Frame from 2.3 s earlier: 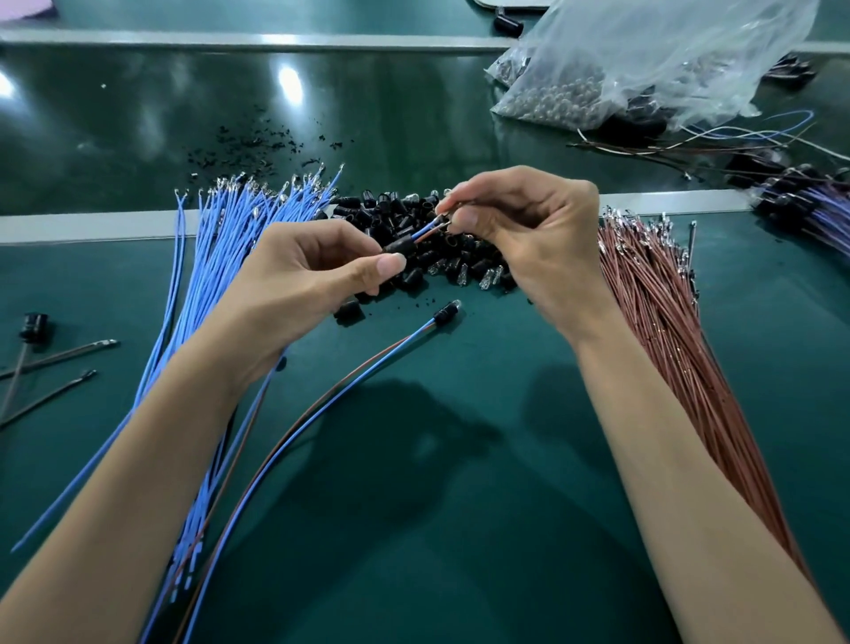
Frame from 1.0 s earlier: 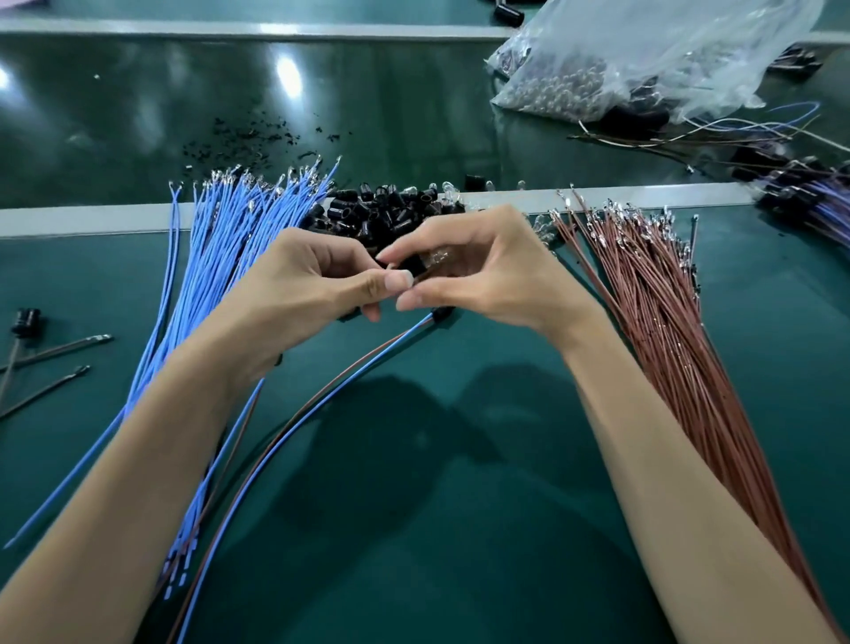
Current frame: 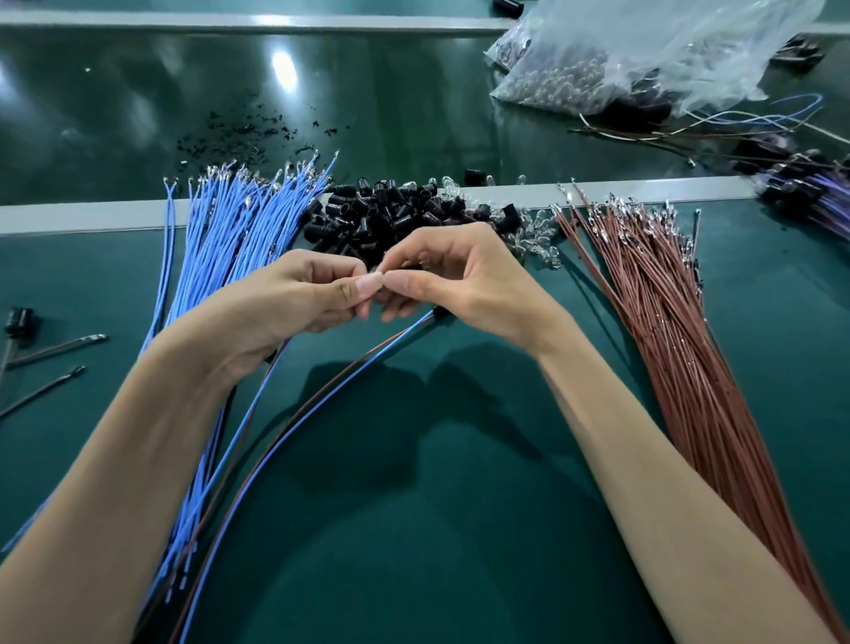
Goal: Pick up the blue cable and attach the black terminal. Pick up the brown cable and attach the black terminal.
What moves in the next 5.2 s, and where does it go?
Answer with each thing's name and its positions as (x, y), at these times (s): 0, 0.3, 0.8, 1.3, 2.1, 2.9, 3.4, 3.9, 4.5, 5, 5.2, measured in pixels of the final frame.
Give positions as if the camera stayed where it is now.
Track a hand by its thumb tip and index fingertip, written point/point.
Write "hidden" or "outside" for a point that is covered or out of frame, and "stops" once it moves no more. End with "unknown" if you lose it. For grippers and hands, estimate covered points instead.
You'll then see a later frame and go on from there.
blue and brown wire pair with black terminal: (381, 283) (388, 302) (409, 329) (361, 337) stops
black terminal: hidden hidden hidden hidden hidden (444, 250) (359, 183) (392, 253) (403, 256) stops
brown cable: hidden hidden hidden hidden (560, 289) (410, 205) (389, 198) (443, 192) (473, 202) (471, 196) (469, 192)
left hand: (390, 279)/(364, 320) (386, 293)/(366, 331) (405, 316)/(396, 333) (415, 270)/(396, 256) (409, 262)/(412, 255) (437, 251)/(455, 254) (353, 186)/(369, 184) (390, 269)/(399, 249) (398, 271)/(400, 249) stops
right hand: (388, 286)/(382, 280) (401, 300)/(405, 297) (415, 205)/(417, 224) (412, 195)/(387, 197) (562, 263)/(563, 267) (437, 239)/(420, 296) (393, 235)/(392, 258) (394, 247)/(401, 244) (412, 247)/(419, 240) (408, 243)/(414, 239) (406, 245)/(412, 240)

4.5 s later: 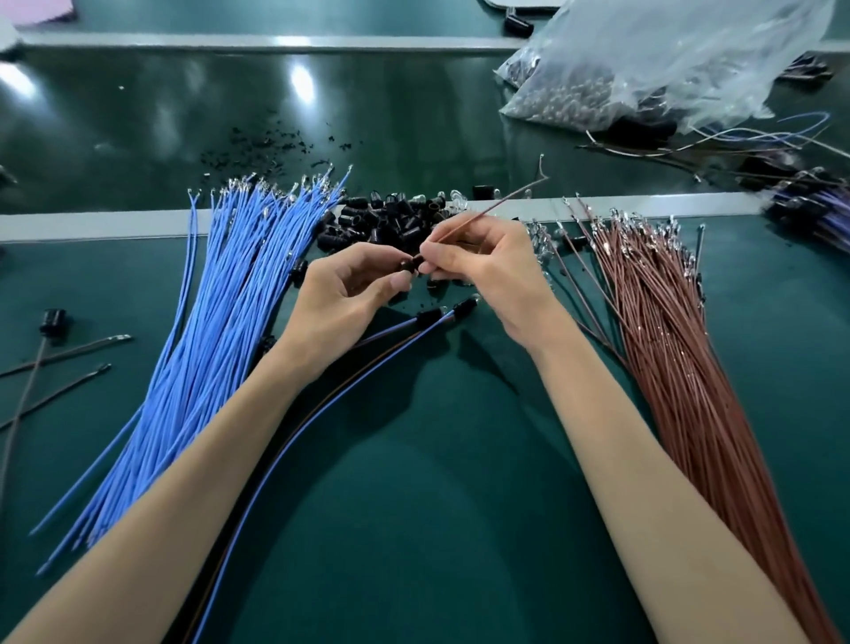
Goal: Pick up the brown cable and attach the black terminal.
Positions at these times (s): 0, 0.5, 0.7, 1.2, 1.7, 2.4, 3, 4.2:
black terminal: (410, 266) (409, 265) (407, 267) (392, 251) (408, 241) (406, 248) (415, 257) (408, 262)
brown cable: (478, 215) (476, 209) (474, 206) (476, 209) (483, 210) (489, 209) (491, 196) (496, 196)
left hand: (405, 280)/(408, 259) (409, 279)/(411, 254) (408, 279)/(410, 257) (400, 255)/(390, 240) (399, 248)/(401, 238) (398, 249)/(404, 247) (420, 265)/(413, 253) (416, 268)/(410, 259)
right hand: (419, 257)/(426, 251) (415, 253)/(421, 249) (414, 255)/(419, 251) (411, 254)/(420, 247) (412, 244)/(421, 238) (432, 216)/(411, 240) (410, 237)/(419, 241) (430, 214)/(428, 239)

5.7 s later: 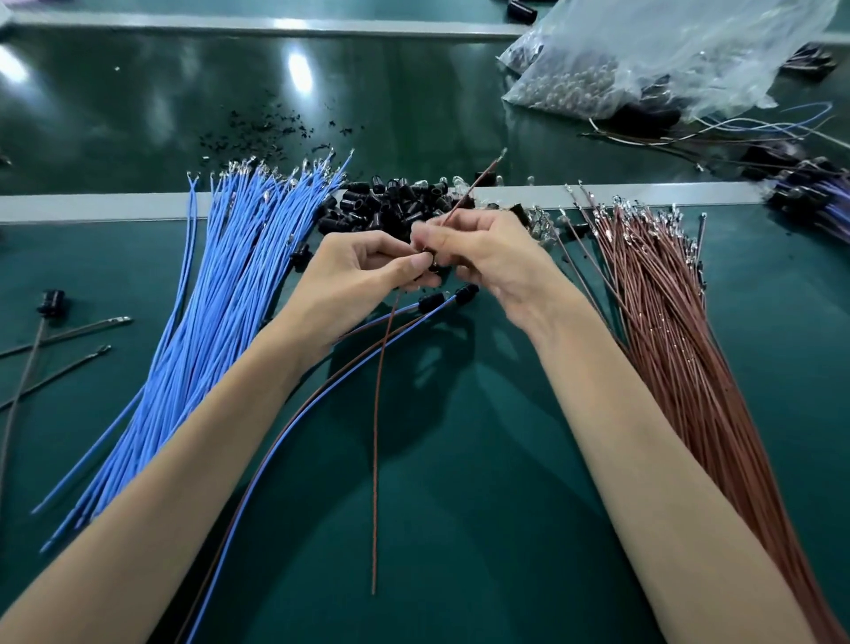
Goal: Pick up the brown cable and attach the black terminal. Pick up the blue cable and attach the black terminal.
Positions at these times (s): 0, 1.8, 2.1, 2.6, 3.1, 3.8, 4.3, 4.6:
black terminal: (429, 259) hidden (404, 254) (426, 281) (414, 264) (401, 251) stops
brown cable: (381, 365) (345, 439) (340, 393) (350, 393) (357, 383) stops
blue cable: hidden (393, 239) (488, 241) (472, 251) (448, 207) (465, 174) stops
left hand: (429, 263)/(430, 263) (424, 293)/(420, 297) (407, 254)/(411, 263) (426, 278)/(429, 291) (412, 266)/(425, 271) (395, 245)/(414, 251) (399, 250)/(412, 253) (402, 251)/(416, 256)
right hand: (414, 226)/(420, 241) (382, 142)/(376, 144) (501, 171)/(487, 149) (513, 193)/(524, 181) (453, 188)/(439, 195) (419, 221)/(430, 212) (403, 235)/(413, 227) (406, 234)/(417, 233)

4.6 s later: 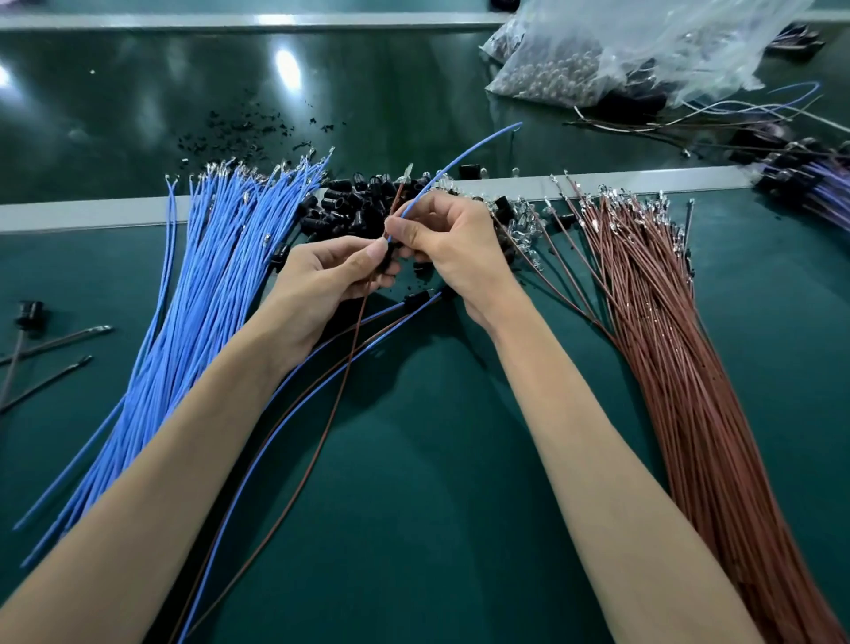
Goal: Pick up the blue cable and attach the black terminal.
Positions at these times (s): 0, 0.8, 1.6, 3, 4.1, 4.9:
blue cable: (448, 166) (462, 136) (459, 139) (467, 142) (466, 161) (469, 161)
left hand: (383, 249)/(398, 254) (386, 253)/(399, 258) (378, 241)/(397, 255) (393, 248)/(401, 253) (410, 278)/(391, 262) (409, 277)/(394, 263)
right hand: (387, 231)/(397, 230) (389, 235)/(398, 241) (388, 224)/(396, 230) (392, 229)/(401, 237) (395, 241)/(402, 237) (390, 260)/(399, 251)

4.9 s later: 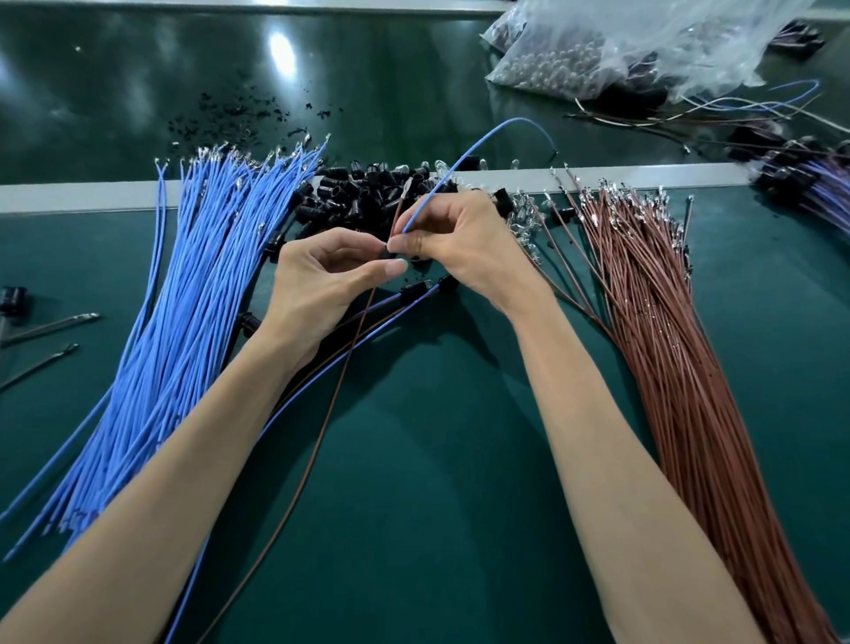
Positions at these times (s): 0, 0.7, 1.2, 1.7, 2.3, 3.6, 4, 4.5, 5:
brown cable: (336, 390) (338, 391) (337, 392) (335, 392) (334, 391) (288, 414) (278, 420) (270, 428) (244, 454)
blue cable: (470, 150) (450, 147) (422, 208) (409, 227) (374, 295) (281, 381) (272, 398) (270, 410) (269, 399)
left hand: (406, 268)/(391, 253) (398, 253)/(401, 249) (403, 254)/(406, 255) (402, 251)/(404, 257) (402, 259)/(403, 260) (405, 262)/(404, 260) (393, 264)/(402, 244) (402, 262)/(396, 256) (406, 273)/(408, 246)
right hand: (387, 251)/(397, 242) (389, 227)/(396, 232) (412, 193)/(420, 207) (390, 235)/(398, 238) (408, 214)/(416, 211) (410, 227)/(422, 230) (407, 254)/(404, 245) (395, 251)/(397, 248) (394, 246)/(405, 251)

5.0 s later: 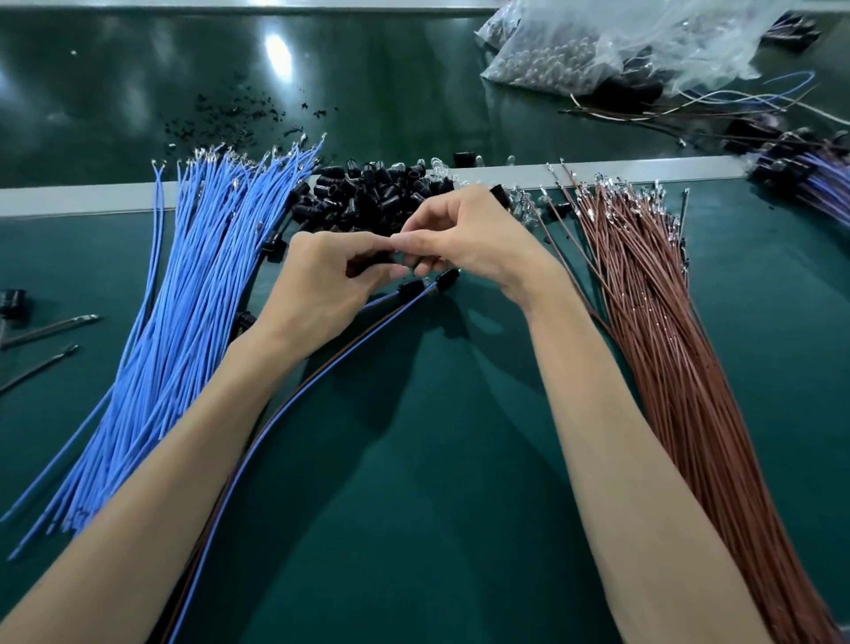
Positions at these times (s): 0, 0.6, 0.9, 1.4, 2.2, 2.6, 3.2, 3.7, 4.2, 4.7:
brown cable: (244, 451) (233, 454) (215, 503) (397, 248) (394, 256) (396, 260) (394, 257) (385, 252) stops
blue cable: (268, 398) (266, 384) (272, 383) (399, 246) (398, 252) (400, 256) (398, 251) (387, 248) stops
small clear bulb: hidden hidden hidden hidden hidden hidden (457, 226) (394, 246) stops
left hand: (403, 270)/(404, 243) (392, 248)/(405, 256) (389, 249)/(397, 248) (400, 250)/(403, 258) (407, 261)/(406, 267) (409, 268)/(407, 269) (405, 264)/(404, 264) (403, 260)/(403, 258) (391, 253)/(398, 260) (397, 257)/(399, 265)
right hand: (391, 243)/(402, 248) (401, 239)/(393, 233) (407, 246)/(383, 240) (521, 227)/(511, 213) (526, 242)/(520, 209) (521, 242)/(517, 214) (457, 235)/(461, 226) (401, 255)/(393, 245) (397, 257)/(389, 241) (393, 262)/(389, 256)

